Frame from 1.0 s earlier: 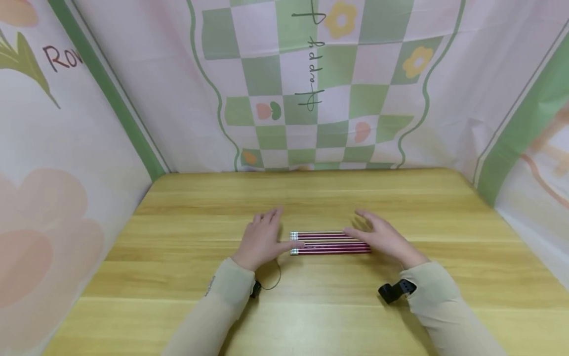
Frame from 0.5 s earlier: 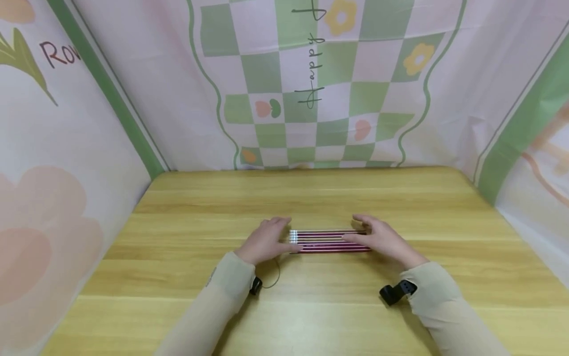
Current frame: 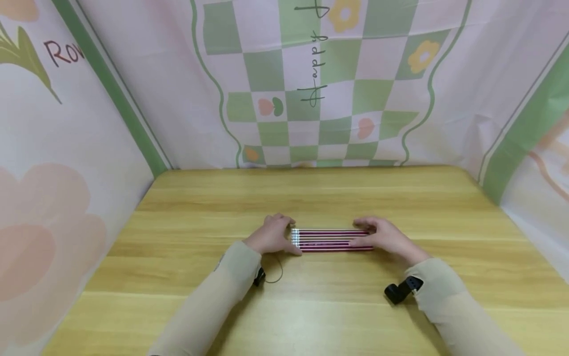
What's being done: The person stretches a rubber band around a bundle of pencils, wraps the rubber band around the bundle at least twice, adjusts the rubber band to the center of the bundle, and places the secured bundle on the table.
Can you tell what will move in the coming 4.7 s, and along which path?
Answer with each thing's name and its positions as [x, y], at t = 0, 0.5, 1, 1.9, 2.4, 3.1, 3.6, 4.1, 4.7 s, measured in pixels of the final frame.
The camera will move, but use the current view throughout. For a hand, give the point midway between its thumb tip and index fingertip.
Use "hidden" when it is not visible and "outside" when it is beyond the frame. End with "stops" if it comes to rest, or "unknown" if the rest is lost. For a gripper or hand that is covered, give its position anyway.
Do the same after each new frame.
left hand: [312, 238] [311, 242] [311, 242] [311, 242] [311, 243] [311, 245] [310, 247] [310, 248] [309, 252]
right hand: [363, 231] [363, 238] [362, 240] [362, 241] [362, 242] [362, 244] stops

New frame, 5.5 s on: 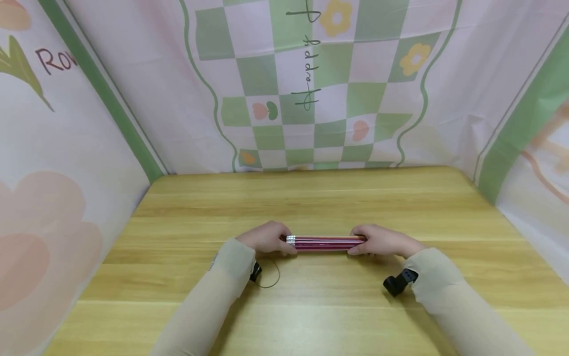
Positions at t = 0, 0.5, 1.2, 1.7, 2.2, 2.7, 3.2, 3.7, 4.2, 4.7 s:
left hand: [304, 253] [310, 249] [309, 243] [307, 245] [311, 244] [313, 241] [306, 243] [287, 258] [282, 266] [287, 265]
right hand: [361, 250] [361, 239] stops

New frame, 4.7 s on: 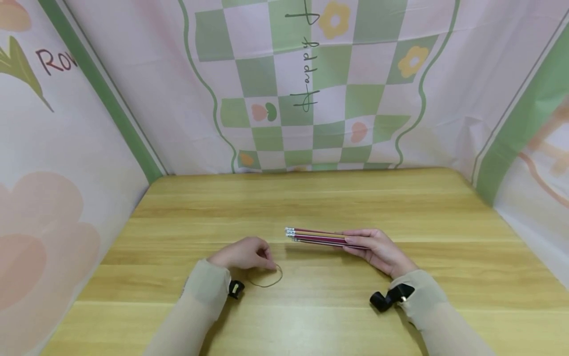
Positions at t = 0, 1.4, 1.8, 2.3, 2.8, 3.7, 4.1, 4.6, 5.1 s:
bundle of red pencils: [328, 238] [326, 238] [327, 239] [324, 237] [321, 234] [322, 224] [325, 224] [324, 224] [326, 233]
thin brown rubber band: [266, 274] [282, 235] [289, 234] [296, 234] [298, 235] [300, 227] stops
left hand: [285, 266] [294, 221] [305, 228] [314, 233] [316, 235] [320, 238] [316, 236] [313, 227] [315, 236]
right hand: [358, 237] [358, 237] [358, 236] [356, 233] [354, 231] [349, 224] [349, 224] [350, 224] [353, 228]

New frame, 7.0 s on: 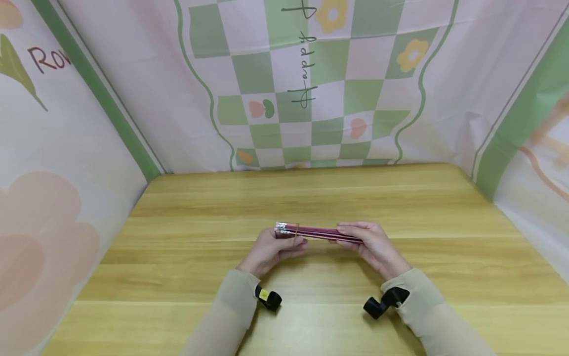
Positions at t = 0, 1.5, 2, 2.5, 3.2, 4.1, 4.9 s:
bundle of red pencils: [319, 233] [320, 225] [322, 222] [326, 222] [330, 229] stops
thin brown rubber band: [296, 232] [298, 223] [302, 218] [304, 215] [304, 225] [307, 229] [304, 231]
left hand: [315, 237] [319, 239] [310, 226] [312, 221] [311, 225] [318, 232] [314, 233]
right hand: [351, 228] [347, 222] [351, 221] [356, 218] [357, 223] stops

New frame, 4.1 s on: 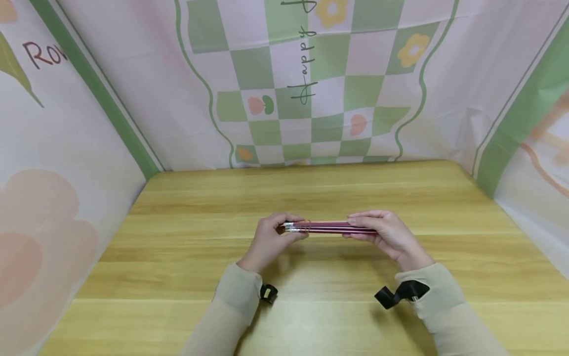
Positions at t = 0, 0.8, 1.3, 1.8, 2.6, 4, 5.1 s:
bundle of red pencils: [331, 228] [327, 230] [327, 230] [325, 231] [322, 234] [320, 237] [319, 240]
thin brown rubber band: [307, 226] [304, 228] [305, 228] [304, 230] [303, 233] [305, 235] [305, 240]
left hand: [318, 229] [314, 230] [317, 228] [319, 231] [319, 234] [322, 236] [322, 242]
right hand: [362, 220] [359, 221] [359, 221] [356, 223] [351, 227] [348, 228] [346, 233]

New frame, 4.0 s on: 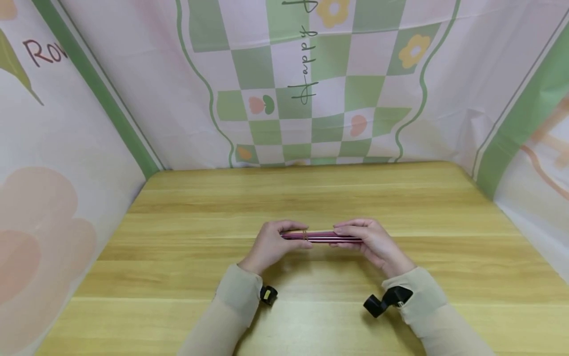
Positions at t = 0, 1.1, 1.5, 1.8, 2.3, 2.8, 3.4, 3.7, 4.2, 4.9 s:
left hand: [322, 237] [322, 242] [327, 243] [322, 241] [317, 238] [321, 239] [328, 240] stops

